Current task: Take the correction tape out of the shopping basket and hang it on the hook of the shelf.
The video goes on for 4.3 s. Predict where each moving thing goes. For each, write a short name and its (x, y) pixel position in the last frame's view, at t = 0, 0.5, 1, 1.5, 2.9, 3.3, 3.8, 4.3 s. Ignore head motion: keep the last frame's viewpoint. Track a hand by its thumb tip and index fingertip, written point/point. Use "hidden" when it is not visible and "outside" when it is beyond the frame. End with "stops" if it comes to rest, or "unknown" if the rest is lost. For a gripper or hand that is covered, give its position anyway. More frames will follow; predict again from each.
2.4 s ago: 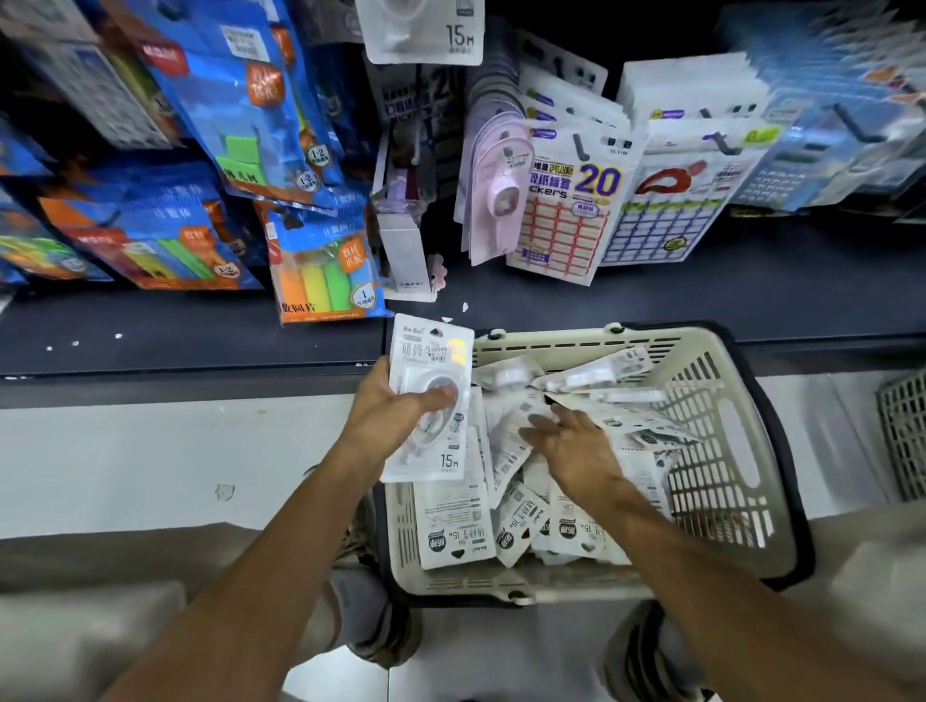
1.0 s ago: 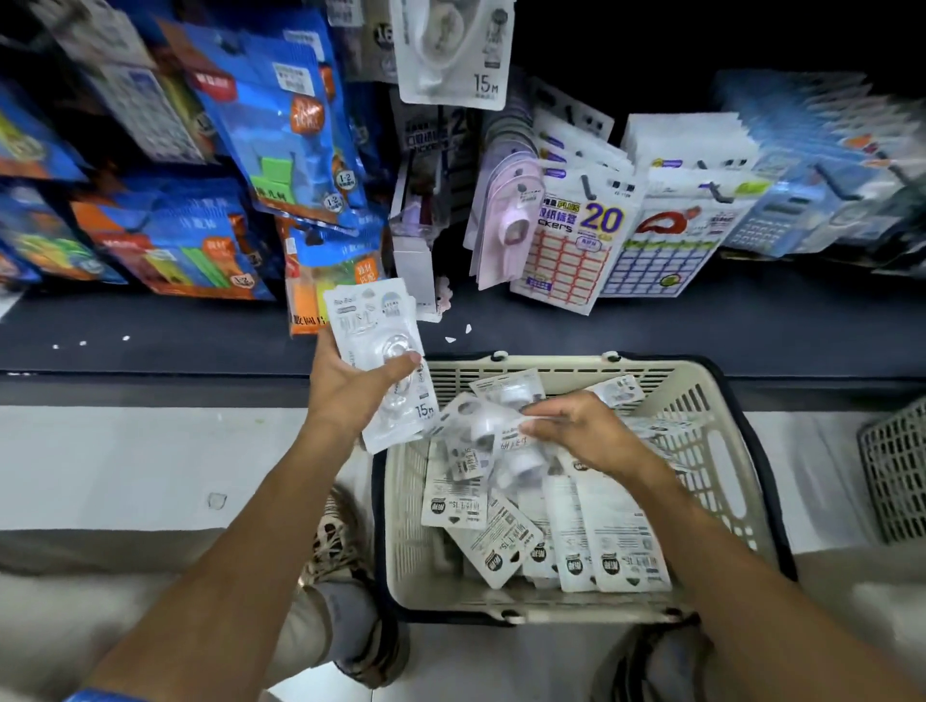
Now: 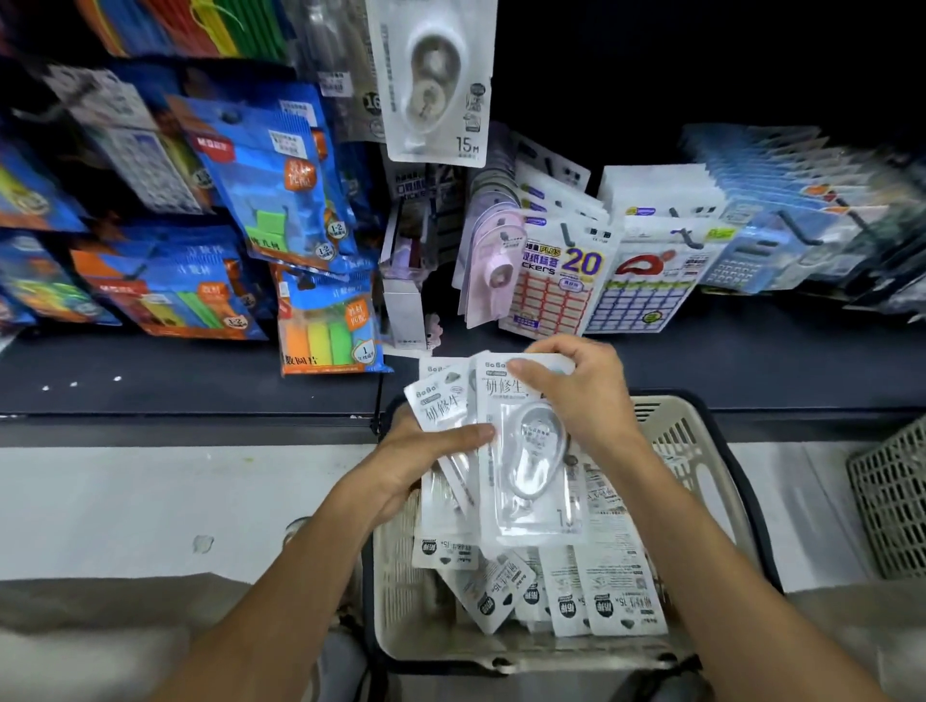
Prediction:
bunch of white correction tape packs: (449, 434) (387, 268) (284, 171) (368, 201) (503, 212) (463, 139) (473, 142) (453, 137)
white correction tape pack: (531, 449) (548, 211) (440, 86) (422, 10) outside outside outside hidden
white correction tape pack: hidden hidden hidden hidden (581, 97) (641, 145) (553, 151) (599, 84)
left hand: (497, 438)/(474, 406) (373, 194)/(354, 161) outside (263, 33)/(268, 8) (553, 110)/outside (499, 17)/outside (589, 24)/outside outside
right hand: (507, 357)/(523, 348) (547, 192)/(597, 101) (445, 34)/outside outside (648, 84)/(624, 86) (738, 101)/(722, 106) (602, 81)/(611, 49) (675, 27)/outside

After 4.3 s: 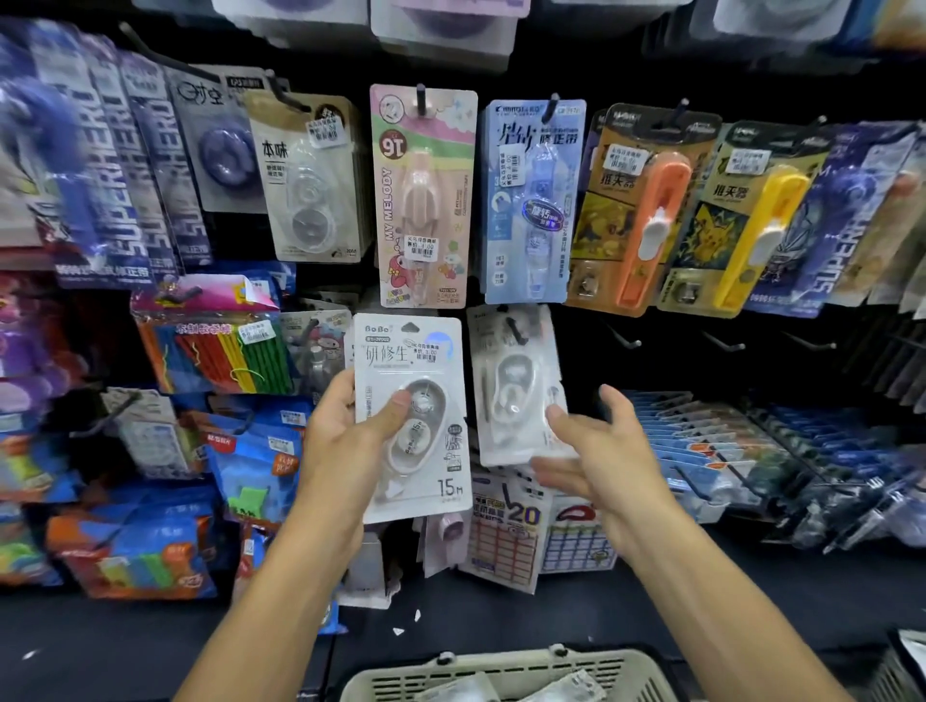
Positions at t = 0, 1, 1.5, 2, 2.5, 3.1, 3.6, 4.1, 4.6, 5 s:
bunch of white correction tape packs: (412, 417) (383, 432) (383, 432) (383, 432) (383, 432) (383, 432) (383, 432) hidden hidden hidden
white correction tape pack: (518, 384) (494, 349) (494, 349) (494, 349) (494, 349) (494, 349) (494, 349) hidden hidden hidden
bunch of white correction tape packs: hidden hidden hidden outside outside outside (435, 509) (411, 439) (425, 429) (413, 422)
white correction tape pack: hidden hidden outside outside outside outside (585, 558) (530, 404) hidden hidden
white correction tape pack: hidden hidden hidden hidden hidden hidden hidden hidden (525, 416) (513, 372)
left hand: (407, 395)/(399, 365) (483, 674)/(485, 649) outside outside outside outside (443, 542)/(427, 490) (410, 441)/(395, 398) (434, 428)/(411, 383) (426, 421)/(406, 382)
right hand: (541, 405)/(577, 375) outside outside outside outside outside (597, 554)/(579, 514) (551, 416)/(573, 409) (547, 427)/(557, 423) (530, 407)/(566, 374)

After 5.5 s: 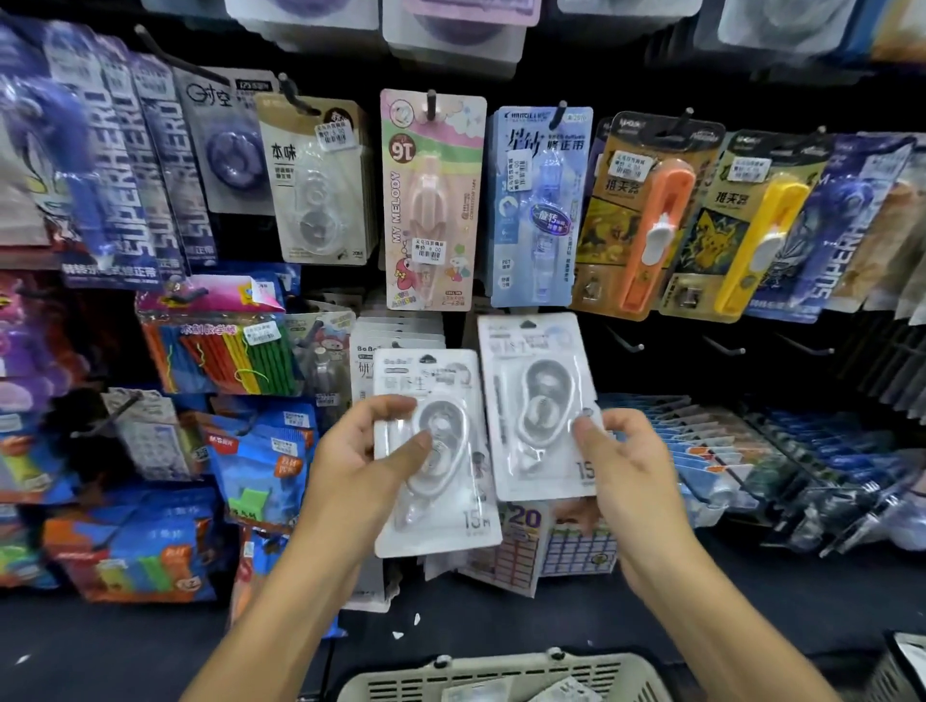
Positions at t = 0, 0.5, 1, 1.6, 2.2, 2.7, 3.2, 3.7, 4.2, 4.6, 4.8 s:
bunch of white correction tape packs: (434, 452) (414, 424) (392, 392) stops
white correction tape pack: (541, 405) (557, 430) (523, 424) (518, 372) (492, 327) stops
left hand: (431, 436)/(424, 408) (411, 418)/(404, 388) (486, 436)/(478, 376) (455, 447)/(439, 385) outside outside outside outside/(571, 701) outside outside outside
right hand: (577, 417)/(575, 432) (595, 432)/(596, 437) (530, 437)/(540, 399) (548, 420)/(545, 379) outside outside outside (590, 701)/(591, 684) outside outside outside

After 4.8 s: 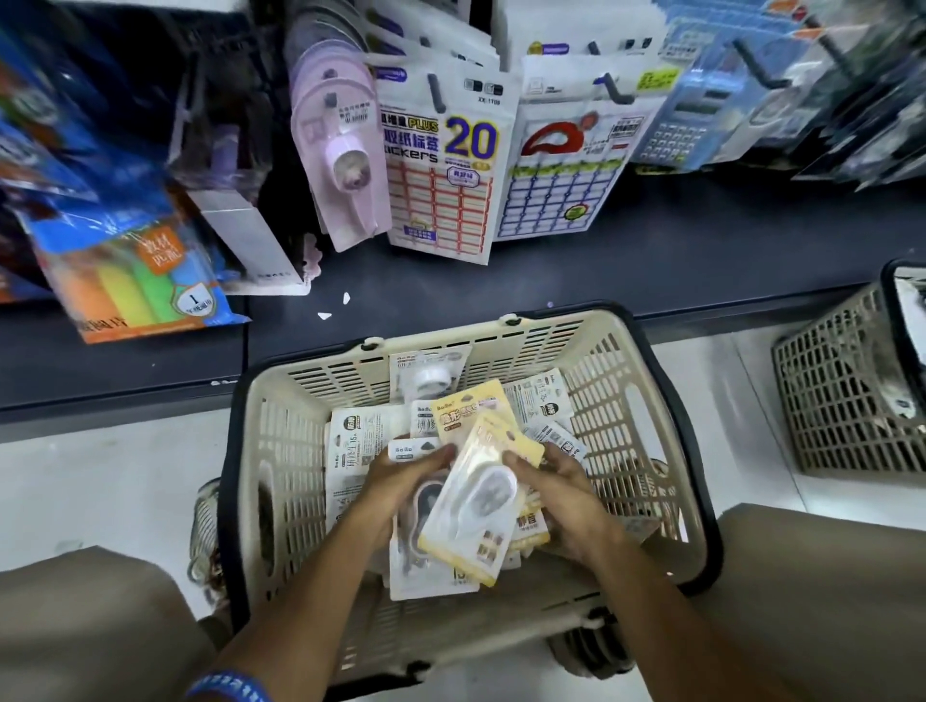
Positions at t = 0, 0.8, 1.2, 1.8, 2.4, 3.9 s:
bunch of white correction tape packs: (424, 521) (420, 482) (409, 540) (421, 575) (335, 573) outside
yellow correction tape pack: (482, 496) (555, 415) (491, 472) (473, 502) (572, 361) outside
yellow correction tape pack: (472, 412) (513, 451) (422, 412) (414, 457) (377, 443) hidden
yellow correction tape pack: hidden (523, 310) (494, 582) (447, 583) (375, 588) hidden
left hand: (461, 454)/(447, 449) (421, 436)/(413, 409) (390, 415)/(417, 425) (449, 482)/(434, 458) (411, 489)/(386, 422) unknown
right hand: (505, 459)/(507, 450) (573, 404)/(541, 391) (513, 428)/(499, 415) (463, 522)/(466, 504) (592, 392)/(575, 338) outside

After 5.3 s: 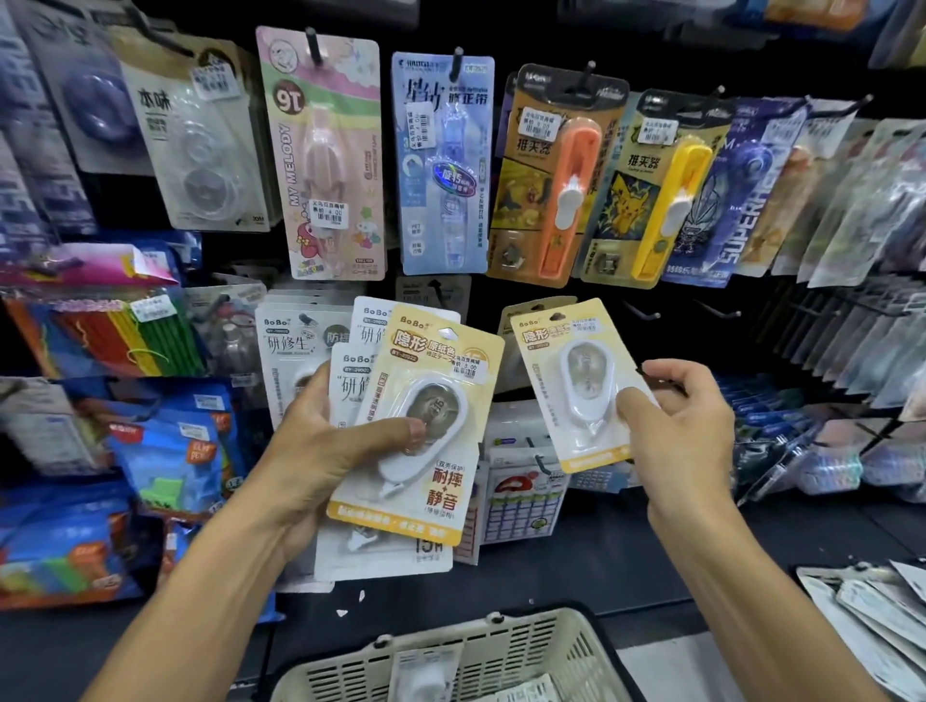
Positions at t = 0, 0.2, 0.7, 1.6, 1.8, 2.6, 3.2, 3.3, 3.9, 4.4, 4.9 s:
bunch of white correction tape packs: (373, 434) (374, 440) (419, 457) (363, 398) (337, 402) (308, 364) stops
yellow correction tape pack: (584, 384) (552, 370) (537, 311) hidden hidden hidden hidden hidden hidden hidden hidden
yellow correction tape pack: (420, 424) (428, 421) (561, 396) (533, 349) stops
white correction tape pack: hidden hidden hidden (441, 412) (462, 403) (457, 397) (436, 336) stops
yellow correction tape pack: hidden hidden hidden hidden hidden hidden hidden hidden hidden outside (538, 697)
left hand: (421, 450)/(398, 375) (440, 443)/(402, 373) (425, 431)/(407, 368) (377, 379)/(378, 369) (315, 379)/(321, 363) (348, 410)/(333, 358) (340, 474)/(329, 440) (364, 570)/(370, 555) outside outside outside/(423, 655)
right hand: (622, 393)/(630, 373) (569, 405)/(588, 386) (571, 396)/(568, 374) (460, 439)/(469, 412) (473, 413)/(479, 378) (463, 420)/(461, 394) (421, 505)/(419, 511) (435, 621)/(430, 628) outside outside (521, 677)/(511, 681)

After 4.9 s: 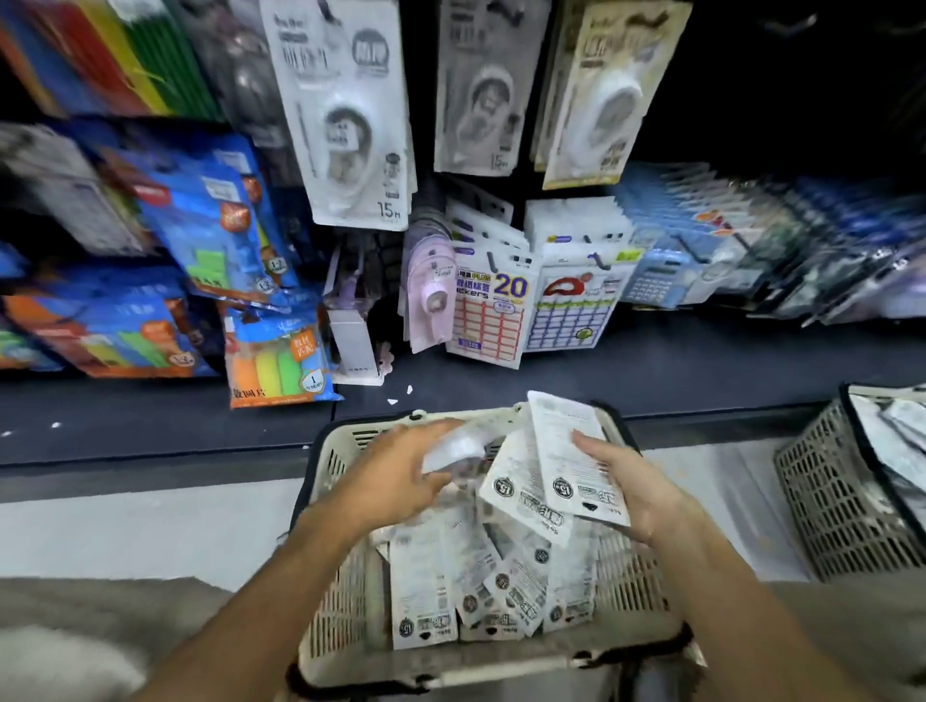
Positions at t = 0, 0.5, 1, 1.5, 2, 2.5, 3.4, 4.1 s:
yellow correction tape pack: (524, 485) (587, 211) (537, 223) (632, 137) (634, 55) hidden hidden hidden
yellow correction tape pack: (579, 456) (461, 252) (460, 267) (430, 142) (492, 120) (662, 118) (633, 49) (633, 49)
white correction tape pack: (463, 444) (448, 331) (420, 123) outside outside (486, 111) (522, 142) (493, 97)
left hand: (456, 472)/(471, 420) (415, 180)/(488, 230) (468, 211)/(466, 201) (473, 83)/(445, 54) (534, 85)/(490, 65) (500, 103)/(490, 62) (532, 114)/(515, 95) (416, 171)/(404, 119)
right hand: (562, 443)/(550, 450) (544, 288)/(491, 280) (548, 264)/(548, 251) (654, 131)/(647, 128) (645, 113)/(677, 115) (694, 122)/(688, 127) (546, 156)/(592, 111) (516, 91)/(523, 44)

